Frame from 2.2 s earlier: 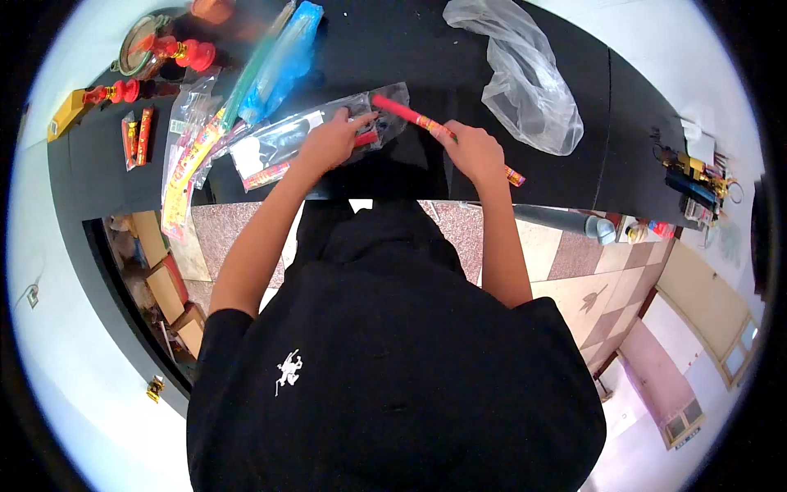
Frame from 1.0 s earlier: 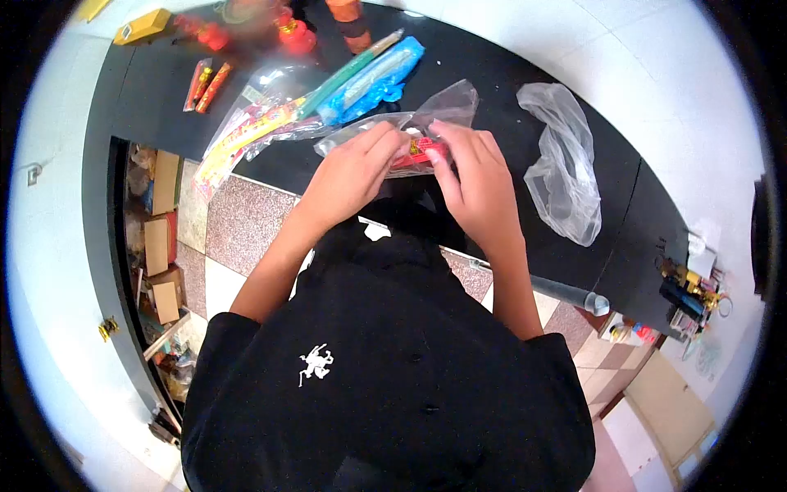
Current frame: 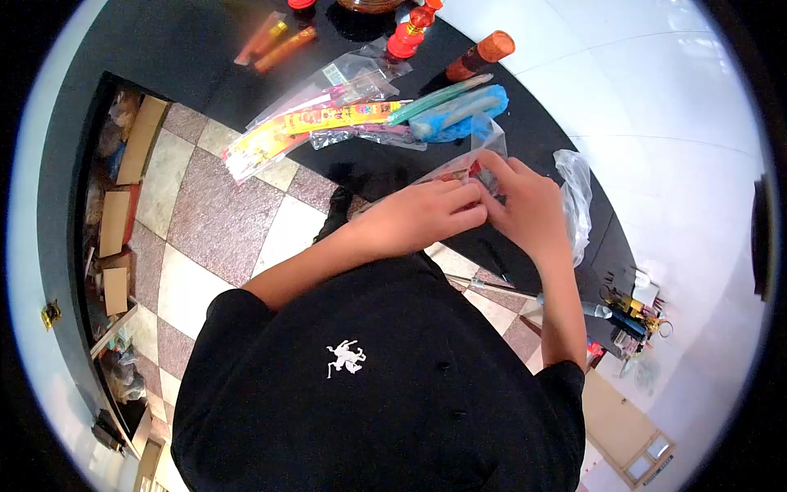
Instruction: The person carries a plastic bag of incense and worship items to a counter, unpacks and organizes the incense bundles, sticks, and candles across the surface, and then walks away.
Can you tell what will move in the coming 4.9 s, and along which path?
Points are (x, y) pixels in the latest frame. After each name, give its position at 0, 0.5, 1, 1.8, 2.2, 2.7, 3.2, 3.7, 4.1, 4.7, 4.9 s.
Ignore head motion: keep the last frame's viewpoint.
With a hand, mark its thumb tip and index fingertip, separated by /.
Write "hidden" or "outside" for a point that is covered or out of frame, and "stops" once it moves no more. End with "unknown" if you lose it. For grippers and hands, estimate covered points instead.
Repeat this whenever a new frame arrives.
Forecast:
red tube-shaped incense pack: (465, 175) (486, 159) (517, 179) (492, 136) (490, 135) (495, 135) (482, 125) (495, 154) (470, 163) (471, 202) (464, 198)
clear plastic sleeve with red incense packs: (449, 172) (489, 164) (524, 174) (483, 114) (487, 126) (497, 123) (484, 118) (478, 147) (466, 140) (486, 182) (474, 190)
wrapped green incense bundle: (437, 97) (437, 97) (437, 97) (462, 93) (498, 116) (595, 176) (633, 174) (491, 145) (441, 156) (470, 177) (467, 180)
left hand: (459, 223)/(477, 214) (474, 198)/(483, 187) (496, 197)/(509, 185) (475, 169)/(481, 161) (479, 173)/(483, 163) (489, 170)/(498, 157) (469, 169)/(473, 157) (475, 170)/(466, 102) (467, 146)/(472, 126) (478, 190)/(469, 177) (447, 181)/(436, 170)
right hand: (488, 187)/(483, 160) (539, 166)/(537, 160) (576, 189)/(542, 172) (435, 109)/(425, 96) (482, 104)/(484, 94) (588, 177)/(598, 169) (573, 166)/(575, 153) (529, 129)/(530, 108) (492, 153)/(504, 126) (528, 177)/(523, 174) (521, 189)/(514, 185)

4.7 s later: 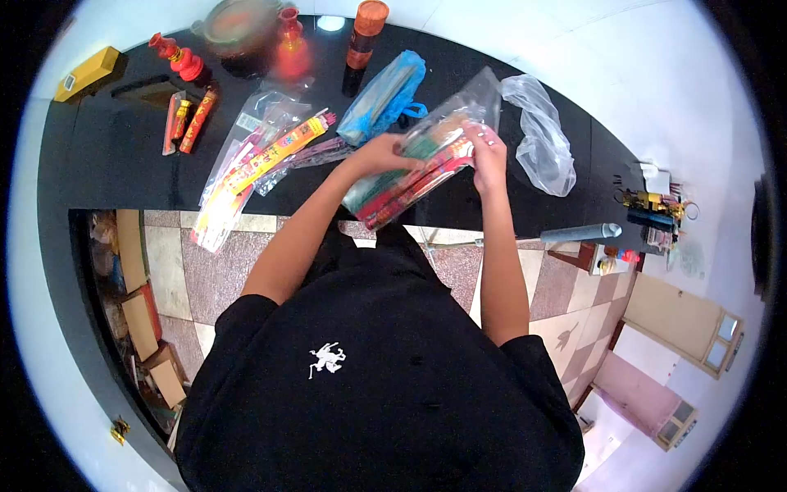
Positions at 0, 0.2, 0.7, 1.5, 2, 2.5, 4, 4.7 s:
red tube-shaped incense pack: (418, 180) (416, 176) (411, 176) (411, 182) (433, 169) (438, 168) hidden hidden
clear plastic sleeve with red incense packs: (424, 154) (422, 164) (411, 169) (435, 167) (435, 165) (439, 158) (482, 138) (433, 156)
wrapped green incense bundle: (408, 155) (414, 155) (402, 164) (429, 158) (418, 162) (418, 159) (452, 152) hidden
long yellow incense pack: (264, 160) (264, 160) (273, 146) (512, 143) (546, 119) (525, 114) (498, 137) (419, 150)
left hand: (418, 165)/(407, 155) (390, 169)/(376, 163) (300, 134)/(297, 120) (475, 129)/(475, 133) (453, 141)/(460, 131) (451, 131)/(457, 129) (496, 118)/(496, 113) (482, 142)/(484, 138)
right hand: (464, 129)/(460, 127) (471, 141)/(464, 139) (462, 161)/(461, 172) (491, 142)/(485, 140) (520, 116)/(517, 116) (502, 113)/(495, 111) (497, 114)/(491, 107) (492, 132)/(492, 130)

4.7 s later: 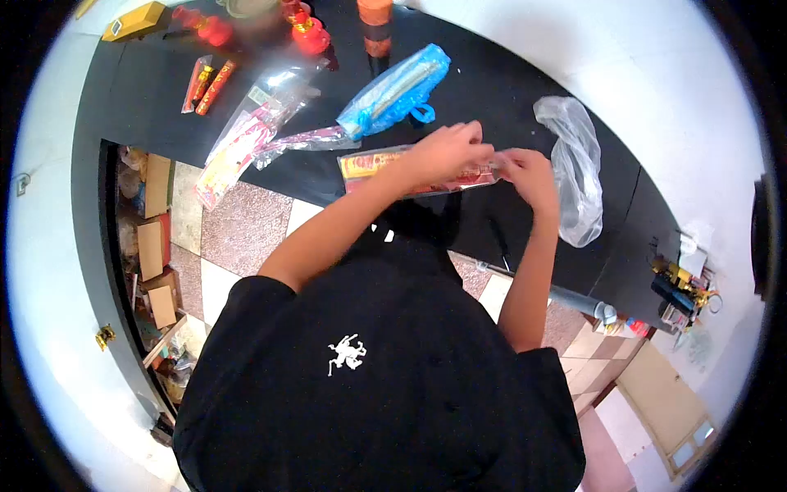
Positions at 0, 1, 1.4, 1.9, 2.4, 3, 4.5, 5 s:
clear plastic sleeve with red incense packs: (418, 170) (393, 186) (417, 181) (432, 185) (444, 183) (447, 187) (388, 158) (388, 158)
long yellow incense pack: (384, 165) (311, 170) (421, 184) (469, 218) (496, 216) (488, 215) (255, 156) (255, 156)
thin clear packet of dark pink incense: (307, 140) (406, 27) (537, 208) (554, 196) (545, 190) (560, 192) hidden hidden
left hand: (476, 168)/(481, 163) (438, 186)/(445, 182) (446, 166)/(454, 165) (463, 172)/(466, 165) (475, 172)/(478, 166) (469, 168)/(475, 163) (282, 118)/(271, 101) (245, 136)/(250, 118)
right hand: (497, 158)/(500, 155) (396, 36)/(403, 21) (516, 192)/(518, 189) (507, 200)/(503, 192) (495, 176)/(490, 169) (520, 176)/(518, 169) (456, 179)/(455, 181) (293, 117)/(300, 110)

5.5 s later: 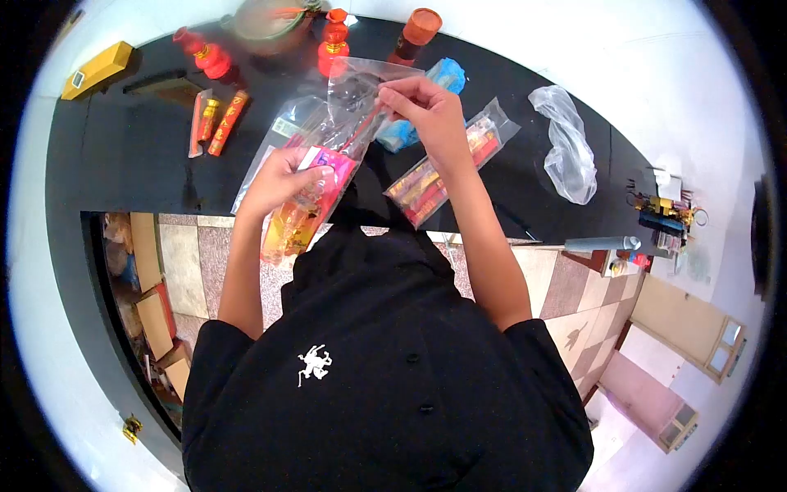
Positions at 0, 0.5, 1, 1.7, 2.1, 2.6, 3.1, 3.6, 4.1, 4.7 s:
clear bag with pink and orange label: (322, 166) (326, 161) (320, 193) (325, 235) (354, 233) (315, 183) (349, 142) stops
thin red incense sticks: (359, 129) (364, 131) (352, 183) (356, 226) (402, 219) (560, 162) (527, 181) (517, 167) (529, 176) (497, 204)
clear barcode bag of pink incense sticks: (280, 135) (280, 135) (280, 135) (280, 135) (280, 135) (280, 135) (294, 141) (280, 155) (325, 179) (332, 181)
left hand: (327, 173)/(329, 169) (321, 173)/(325, 164) (309, 200)/(315, 190) (321, 236)/(329, 228) (342, 235)/(345, 225) (319, 180)/(323, 173) (316, 118)/(294, 104) (280, 140)/(277, 121) (344, 151)/(345, 135) (371, 182)/(388, 163)
right hand: (386, 94)/(382, 91) (419, 98)/(414, 92) (454, 162)/(414, 163) (418, 218)/(414, 207) (473, 196)/(472, 191) (637, 211)/(632, 212) (617, 240)/(611, 243) (600, 234)/(594, 235) (600, 254)/(594, 254) (568, 256)/(564, 256)

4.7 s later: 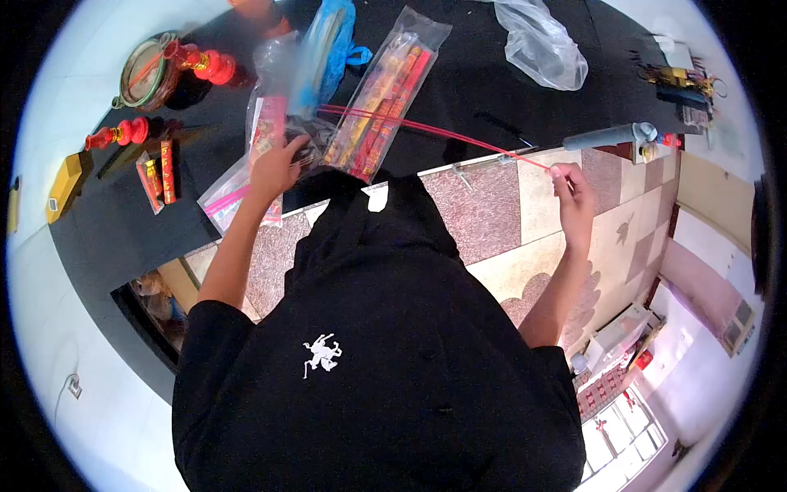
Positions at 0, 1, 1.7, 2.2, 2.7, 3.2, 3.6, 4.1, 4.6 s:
thin red incense sticks: (437, 130) (401, 121) (331, 133) (276, 136) (280, 138) (280, 143) (277, 141) (268, 145) (258, 141)
clear barcode bag of pink incense sticks: (264, 178) (268, 170) (286, 138) (275, 140) (278, 140) (275, 142) (270, 137) (260, 146) (251, 141)
left hand: (298, 162)/(306, 136) (294, 150)/(297, 140) (326, 133)/(322, 123) (348, 138)/(356, 125) (305, 154)/(308, 154) (287, 150)/(301, 146) (293, 141)/(304, 141) (280, 145)/(288, 131) (274, 139)/(280, 124)
right hand: (555, 170)/(550, 171) (498, 111)/(497, 110) (375, 135)/(367, 125) (370, 130)/(361, 120) (354, 123)/(350, 110) (346, 132)/(346, 117) (337, 142)/(346, 133) (340, 153)/(344, 159) (323, 142)/(329, 145)

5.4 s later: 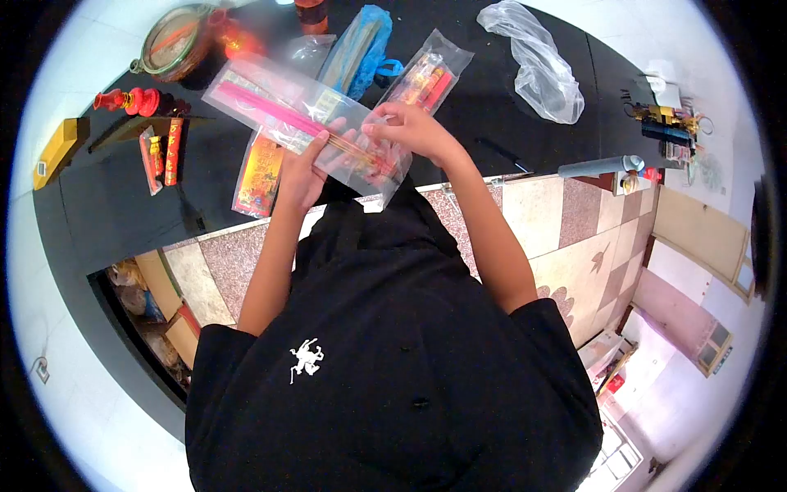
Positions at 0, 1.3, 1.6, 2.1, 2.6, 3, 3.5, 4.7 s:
clear plastic sleeve with red incense packs: (418, 92) (409, 105) (419, 114) (440, 128) (433, 114) (422, 106) (451, 110) (462, 114)
long yellow incense pack: (418, 84) hidden hidden hidden hidden (396, 92) (422, 93) hidden
clear bag with pink and orange label: (268, 154) (268, 154) (280, 120) (251, 143) (245, 141) (255, 142) (308, 146) (315, 150)
clear barcode bag of pink incense sticks: (307, 125) (417, 107) (422, 113) (440, 122) (432, 107) (434, 88) (449, 78) (475, 90)
left hand: (327, 136)/(324, 117) (375, 165)/(378, 200) (294, 147)/(264, 140) (234, 188)/(239, 152) (290, 113)/(275, 77) (278, 112)/(288, 103) (319, 93)/(336, 86) (325, 82)/(351, 75)
right hand: (367, 132)/(367, 123) (406, 147)/(367, 120) (407, 146)/(383, 128) (414, 138)/(405, 111) (409, 119)/(410, 93) (415, 89)/(420, 72) (411, 60)/(409, 60) (429, 87)/(419, 62)

